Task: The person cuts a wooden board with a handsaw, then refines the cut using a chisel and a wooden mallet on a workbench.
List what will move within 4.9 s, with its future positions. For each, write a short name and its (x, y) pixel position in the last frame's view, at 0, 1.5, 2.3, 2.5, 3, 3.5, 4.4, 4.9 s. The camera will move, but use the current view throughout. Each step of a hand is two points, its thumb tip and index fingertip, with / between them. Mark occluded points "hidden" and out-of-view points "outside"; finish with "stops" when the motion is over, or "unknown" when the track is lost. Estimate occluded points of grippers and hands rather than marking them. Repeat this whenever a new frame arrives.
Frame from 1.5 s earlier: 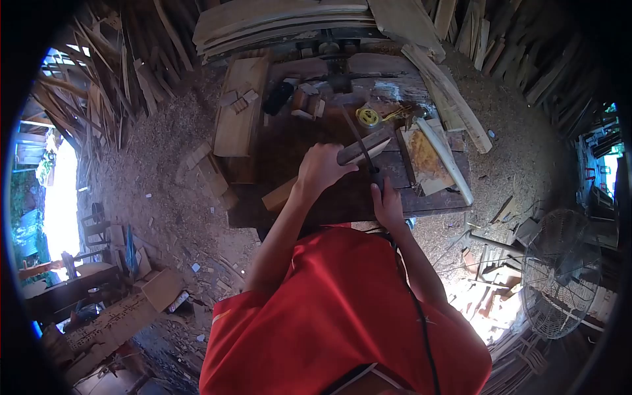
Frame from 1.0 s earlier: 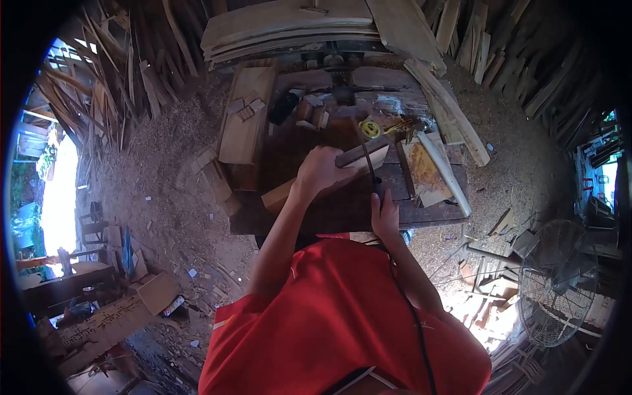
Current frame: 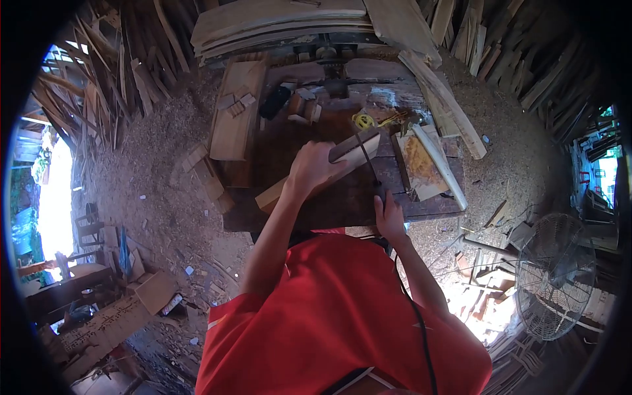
handsaw with black handle: (369, 164) (371, 167) (370, 171) (367, 169) (375, 173) (372, 169) (372, 173) (375, 178)
right hand: (376, 197)/(382, 191) (375, 197)/(380, 189) (375, 201)/(382, 190) (373, 202)/(381, 188) (377, 204)/(382, 196) (375, 200)/(382, 191) (375, 204)/(382, 199) (378, 211)/(386, 203)

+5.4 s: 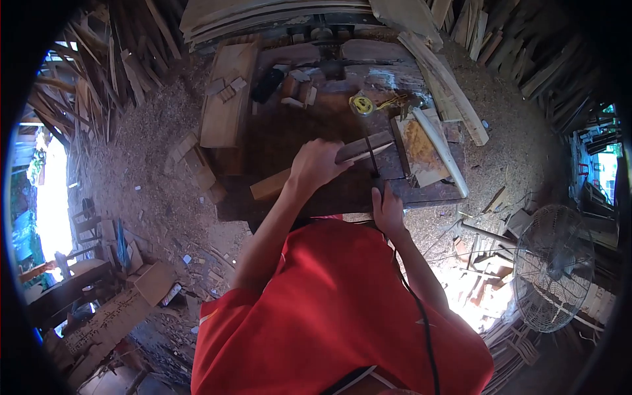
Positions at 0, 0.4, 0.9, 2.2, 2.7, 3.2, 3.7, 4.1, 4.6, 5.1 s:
handsaw with black handle: (372, 157) (370, 153) (373, 163) (368, 152) (367, 143) (371, 167) (364, 168) (367, 165) (376, 155) (372, 158)
left hand: (350, 164)/(339, 152) (348, 161)/(338, 148) (346, 152)/(334, 139) (349, 156)/(338, 143) (349, 158)/(339, 145) (348, 155)/(335, 141) (342, 152)/(327, 141) (344, 155)/(330, 144) (351, 160)/(339, 151) (348, 161)/(339, 148)
right hand: (375, 193)/(382, 185) (371, 188)/(379, 178) (378, 196)/(384, 187) (372, 186)/(378, 179) (369, 175)/(375, 171) (374, 199)/(379, 192) (367, 196)/(374, 189) (372, 197)/(379, 190) (382, 187)/(386, 174) (378, 190)/(383, 178)

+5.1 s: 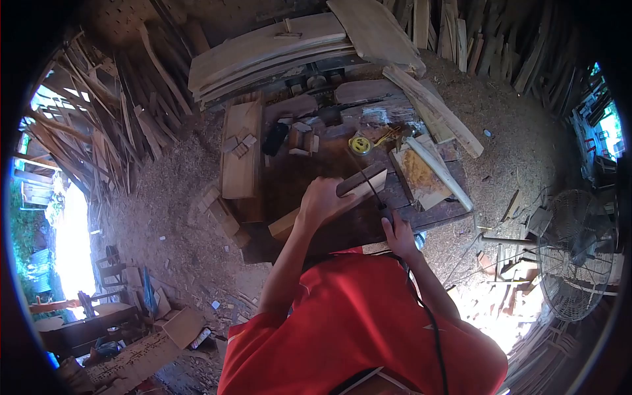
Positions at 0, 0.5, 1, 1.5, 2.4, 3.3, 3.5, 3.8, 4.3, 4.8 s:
left hand: (353, 197)/(344, 188) (352, 197)/(343, 188) (351, 193)/(341, 185) (353, 197)/(344, 187) (343, 188)/(331, 180) (346, 194)/(334, 175) (351, 198)/(340, 180) stops
right hand: (384, 220)/(388, 208) (383, 221)/(387, 208) (387, 229)/(391, 219) (384, 226)/(389, 217) (376, 219)/(381, 208) (385, 221)/(390, 212) (390, 225)/(394, 219) (391, 226)/(393, 221) (389, 219)/(393, 212) (382, 213)/(385, 210)

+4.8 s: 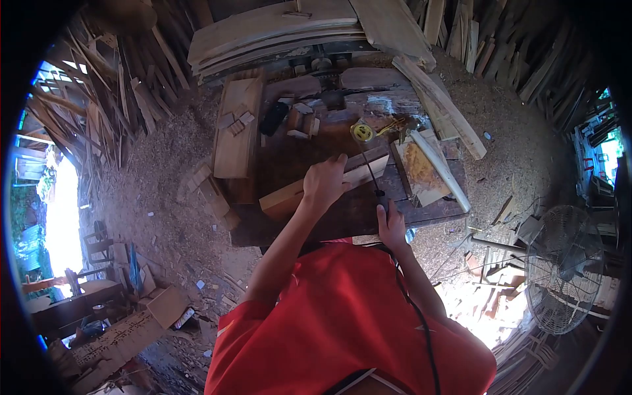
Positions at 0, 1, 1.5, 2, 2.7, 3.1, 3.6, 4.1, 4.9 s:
handsaw with black handle: (373, 177) (375, 183) (373, 174) (374, 180) (375, 171) (374, 172) (377, 182) (371, 181) (375, 192)

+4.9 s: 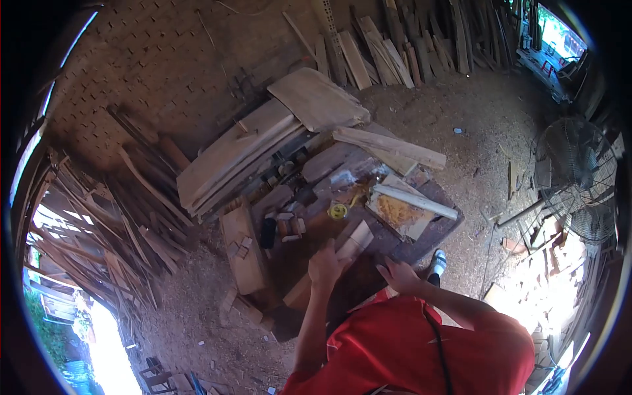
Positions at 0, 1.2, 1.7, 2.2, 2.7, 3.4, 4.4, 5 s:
handsaw with black handle: (367, 253) (367, 250) (359, 240) (371, 252) (361, 243) (379, 245) (388, 248) (388, 235)
right hand: (377, 267)/(383, 261) (378, 267)/(380, 258) (371, 257)/(374, 247) (383, 272)/(386, 261) (377, 266)/(381, 259) (394, 269)/(396, 265) (404, 271)/(406, 273) (402, 260)/(400, 264)

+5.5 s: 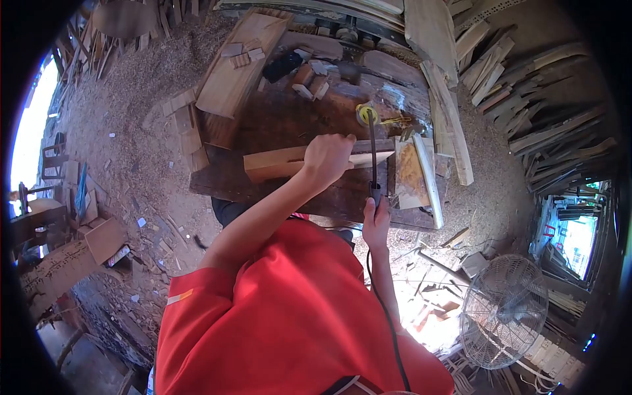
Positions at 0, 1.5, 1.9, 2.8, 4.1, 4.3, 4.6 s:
handsaw with black handle: (374, 168) (378, 174) (374, 176) (385, 174) (376, 182) (376, 183) (378, 175)
right hand: (370, 199)/(370, 197) (372, 206)/(373, 201) (368, 209)/(370, 204) (376, 205)/(375, 204) (368, 214)/(372, 206) (370, 214)/(373, 208) (370, 204)/(372, 200)

